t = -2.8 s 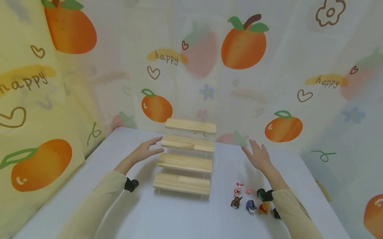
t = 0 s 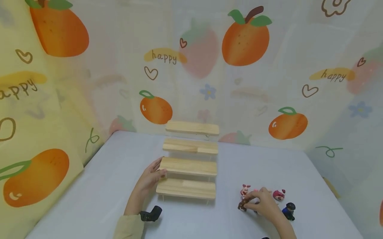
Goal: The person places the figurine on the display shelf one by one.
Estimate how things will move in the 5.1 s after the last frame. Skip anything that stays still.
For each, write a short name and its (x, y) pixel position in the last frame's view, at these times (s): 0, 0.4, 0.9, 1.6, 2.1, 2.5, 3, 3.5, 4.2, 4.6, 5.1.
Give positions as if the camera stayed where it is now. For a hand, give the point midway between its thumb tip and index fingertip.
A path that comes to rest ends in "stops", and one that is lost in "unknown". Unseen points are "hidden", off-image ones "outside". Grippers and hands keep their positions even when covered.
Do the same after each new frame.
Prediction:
brown animal figurine: (243, 205) (242, 203) (244, 194) (246, 182) (241, 167) (229, 154) (211, 139) (194, 126) (176, 121) stops
right hand: (240, 202) (240, 201) (242, 192) (245, 178) (241, 163) (228, 150) (211, 135) (192, 122) (173, 116) stops

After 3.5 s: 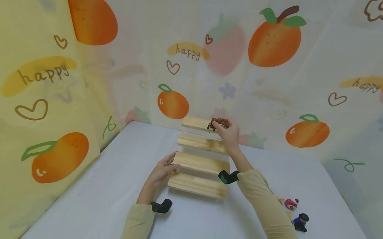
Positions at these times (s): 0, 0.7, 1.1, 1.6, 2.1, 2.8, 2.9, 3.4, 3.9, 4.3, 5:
brown animal figurine: (212, 125) (194, 118) stops
right hand: (211, 121) (192, 113) (190, 114) (190, 114) (195, 114) (205, 123) (209, 127) (226, 155) (245, 177) (265, 191) (271, 202)

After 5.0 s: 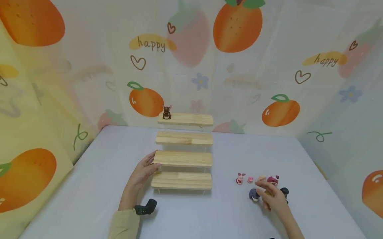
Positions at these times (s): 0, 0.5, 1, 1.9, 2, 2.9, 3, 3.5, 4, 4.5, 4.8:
blue and white shark figurine: (254, 195) (254, 195) (253, 195) (248, 180) (247, 177) (233, 148) (230, 144) (211, 127) (193, 119) (180, 116) (177, 116)
right hand: (252, 185) (249, 191) (250, 191) (246, 173) (246, 170) (232, 142) (229, 140) (209, 121) (190, 114) (177, 110) (173, 110)

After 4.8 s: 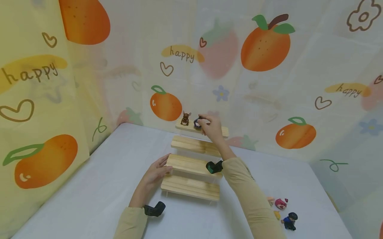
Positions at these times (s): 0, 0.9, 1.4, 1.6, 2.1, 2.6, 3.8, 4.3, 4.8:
right hand: (195, 117) (192, 118) (195, 121) (198, 128) (219, 146) (242, 161) (271, 200) (270, 211) (270, 212)

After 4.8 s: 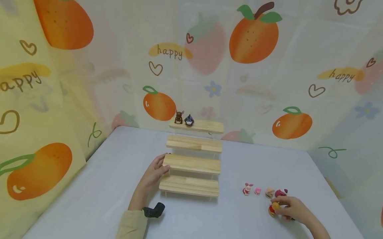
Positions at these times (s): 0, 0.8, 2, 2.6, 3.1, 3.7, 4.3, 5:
Winnie the Pooh figurine: (274, 209) (272, 202) (255, 177) (243, 156) (230, 143) (211, 128) (203, 121) (203, 121)
right hand: (268, 205) (267, 196) (253, 172) (239, 151) (226, 140) (207, 123) (199, 116) (200, 115)

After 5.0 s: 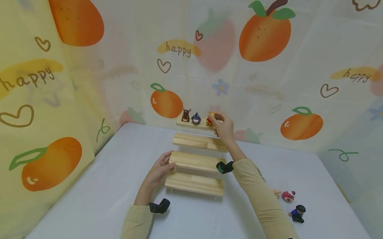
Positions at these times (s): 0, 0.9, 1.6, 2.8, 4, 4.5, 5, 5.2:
black-hatted figurine in blue: (297, 214) (297, 214) (297, 214) (297, 214) (297, 210) (297, 206) (290, 197) (287, 195)
right hand: (208, 114) (238, 123) (282, 160) (302, 209) (292, 211) (292, 207) (287, 199) (283, 196)

